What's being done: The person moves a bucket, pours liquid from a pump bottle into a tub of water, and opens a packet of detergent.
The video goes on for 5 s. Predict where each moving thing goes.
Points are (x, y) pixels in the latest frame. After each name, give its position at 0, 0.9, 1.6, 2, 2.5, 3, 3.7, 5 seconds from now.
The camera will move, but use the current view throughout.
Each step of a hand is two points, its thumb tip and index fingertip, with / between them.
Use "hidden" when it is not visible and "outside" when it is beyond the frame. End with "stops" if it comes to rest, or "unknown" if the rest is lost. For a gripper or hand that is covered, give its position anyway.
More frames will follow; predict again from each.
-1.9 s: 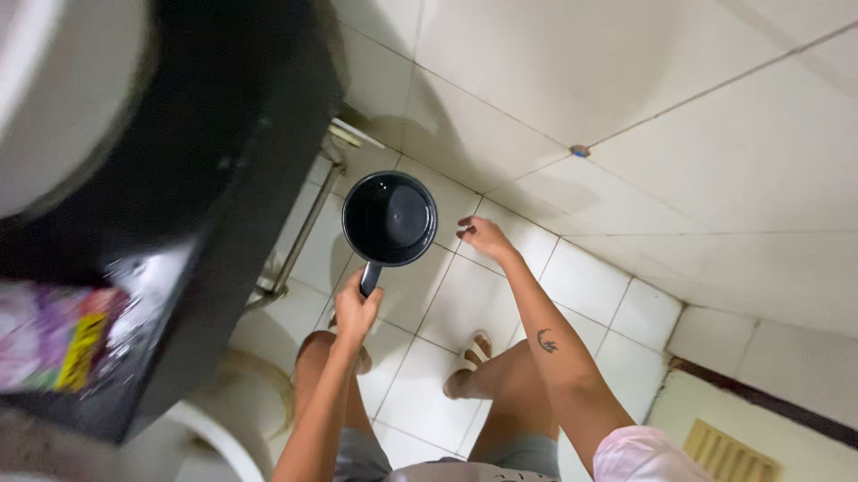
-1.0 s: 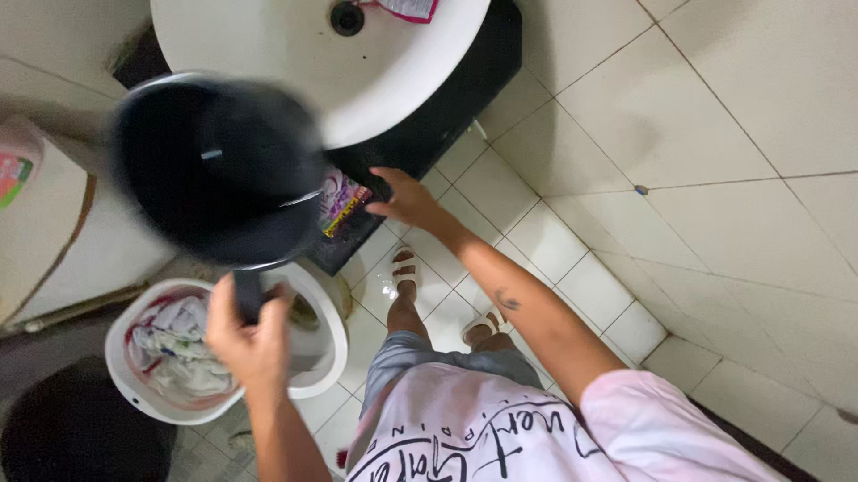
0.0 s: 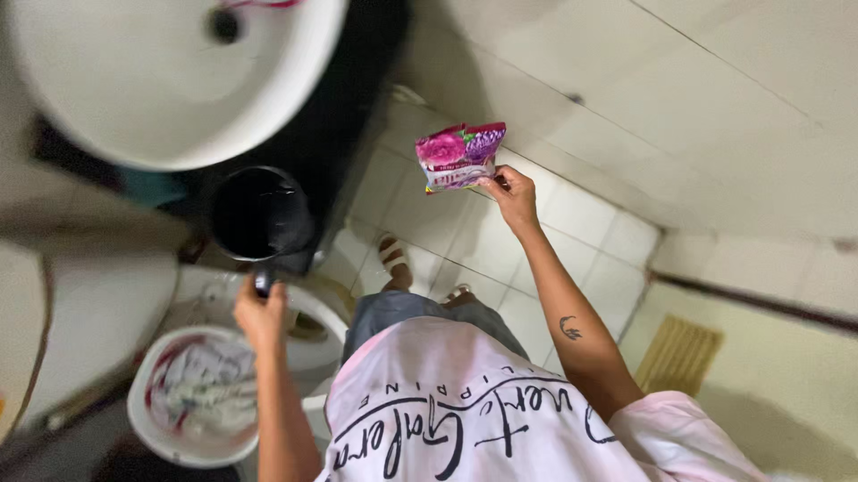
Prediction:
black plastic water dipper: (259, 214) (267, 203) (267, 203) (267, 203) (277, 198) (476, 226) outside outside
purple Calla detergent packet: (460, 157) (648, 299) (696, 319) (542, 249) (382, 244) (487, 233) outside outside
left hand: (278, 286)/(262, 276) (642, 296)/(659, 257) (622, 294)/(639, 289) (488, 250)/(491, 241) (365, 259)/(362, 248) (437, 233)/(435, 223) (661, 469)/(659, 459) outside
right hand: (480, 182)/(485, 181) (628, 324)/(629, 322) (625, 305)/(629, 293) (476, 253)/(468, 242) (321, 280)/(315, 272) (443, 285)/(443, 284) outside outside

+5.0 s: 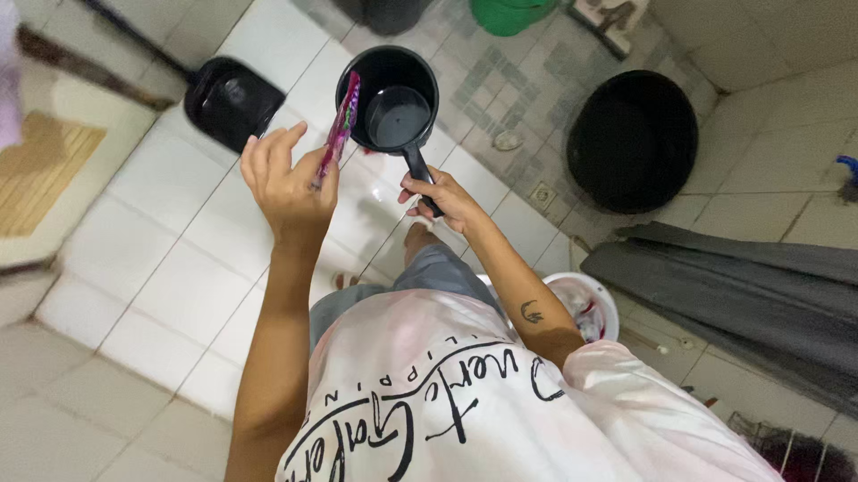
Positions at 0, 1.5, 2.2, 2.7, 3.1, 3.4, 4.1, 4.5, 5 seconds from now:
black plastic water dipper: (389, 99) outside (692, 48) (657, 113) (638, 144) (613, 170) (645, 75) (665, 21) (539, 82)
purple Calla detergent packet: (341, 127) outside outside (717, 39) (683, 78) (671, 83) (648, 22) outside (524, 76)
left hand: (332, 160)/(326, 156) outside (718, 1)/outside (701, 44)/(706, 36) (670, 77)/(675, 72) (657, 82)/(662, 77) (635, 33)/(638, 24) (606, 20)/(603, 11) (533, 100)/(527, 98)
right hand: (407, 180)/(407, 183) (605, 57)/(595, 65) (663, 88)/(654, 91) (643, 138)/(643, 142) (623, 165)/(631, 168) (593, 181)/(591, 187) (651, 117)/(646, 120) (688, 52)/(684, 56) (565, 62)/(573, 64)

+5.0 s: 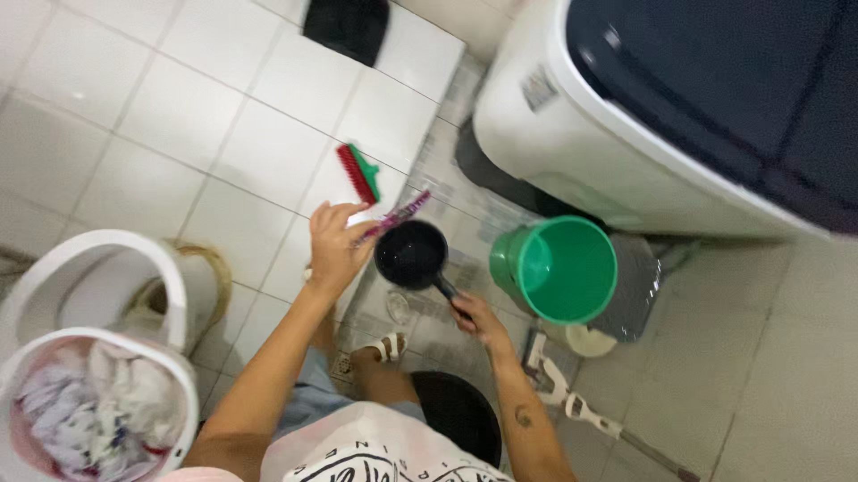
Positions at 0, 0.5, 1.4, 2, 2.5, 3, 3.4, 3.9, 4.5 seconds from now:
black plastic water dipper: (410, 254) (279, 113) outside outside outside outside outside outside outside
purple Calla detergent packet: (398, 216) (194, 124) outside outside outside outside outside outside outside
left hand: (377, 237)/(374, 225) (165, 144)/(163, 128) outside outside outside outside outside outside outside
right hand: (454, 300)/(457, 311) (313, 141)/(313, 148) outside outside outside outside outside outside outside

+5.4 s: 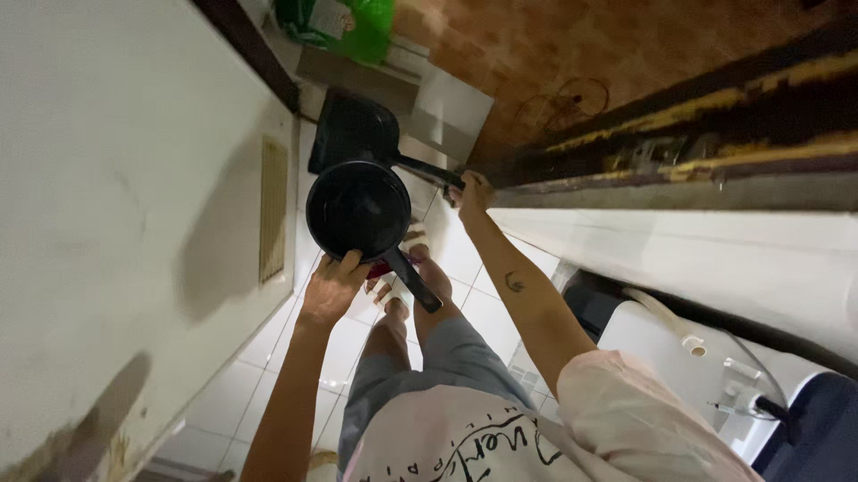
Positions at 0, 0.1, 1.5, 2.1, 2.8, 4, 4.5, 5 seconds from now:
black plastic water dipper: (358, 212) (361, 197) (373, 93) (337, 154) (377, 415) (508, 366) (457, 457) outside
purple Calla detergent packet: (381, 269) (382, 259) (403, 182) (382, 218) (357, 340) outside (209, 475) (207, 463)
black long-handled dustpan: (355, 131) (358, 119) (444, 106) (441, 119) stops
cream door with vent and metal knob: (127, 241) (127, 241) (127, 241) (127, 241) (127, 241) (228, 282) (239, 274) (249, 266)
left hand: (359, 275)/(367, 264) (360, 263)/(368, 252) (378, 192)/(378, 185) (360, 231)/(365, 219) (324, 342)/(337, 341) outside unknown
right hand: (464, 175)/(465, 173) (465, 169)/(465, 168) (484, 92)/(469, 102) (424, 180)/(424, 200) (416, 349)/(423, 339) (500, 316)/(503, 302) (487, 361)/(480, 349) (423, 474)/(427, 459)

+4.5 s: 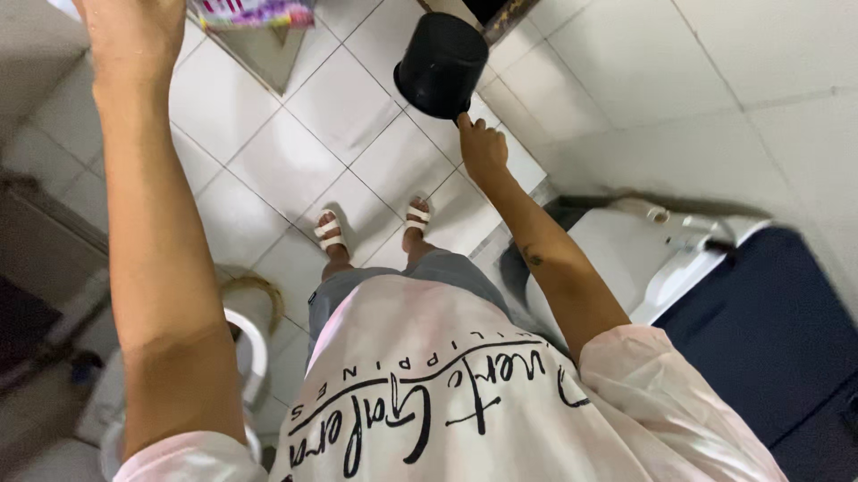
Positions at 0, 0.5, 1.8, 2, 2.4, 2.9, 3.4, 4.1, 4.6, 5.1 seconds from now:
black plastic water dipper: (441, 64) (345, 133) (365, 63) (471, 87) (716, 215) (805, 384) (798, 390) (788, 398) (788, 398) hidden
purple Calla detergent packet: outside outside outside outside (598, 76) (673, 182) (628, 119) (443, 51) outside outside
cream door with vent and metal knob: (238, 23) (252, 18) outside outside outside outside stops
right hand: (469, 146)/(468, 125) (382, 176)/(390, 169) (386, 164)/(400, 158) (425, 172)/(444, 167) (556, 238)/(572, 237) (719, 360)/(712, 365) (595, 208)/(613, 204) (583, 1)/outside (387, 43)/(357, 42) outside

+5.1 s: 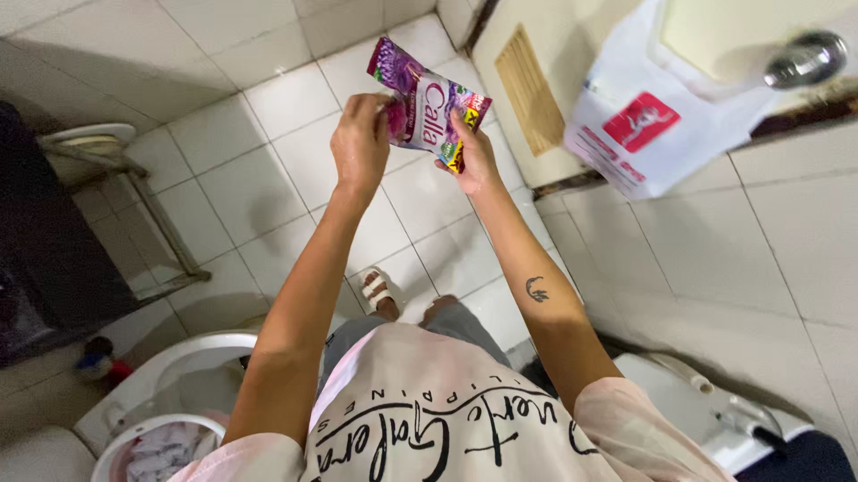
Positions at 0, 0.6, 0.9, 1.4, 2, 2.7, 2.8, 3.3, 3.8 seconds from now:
purple Calla detergent packet: (428, 104) outside outside outside outside outside outside outside outside
left hand: (382, 114)/(387, 101) (382, 26)/(385, 8) outside outside outside outside outside (270, 4)/(263, 1) (207, 40)/(192, 30)
right hand: (457, 111)/(446, 116) (433, 3)/(437, 7) outside outside outside outside outside outside outside

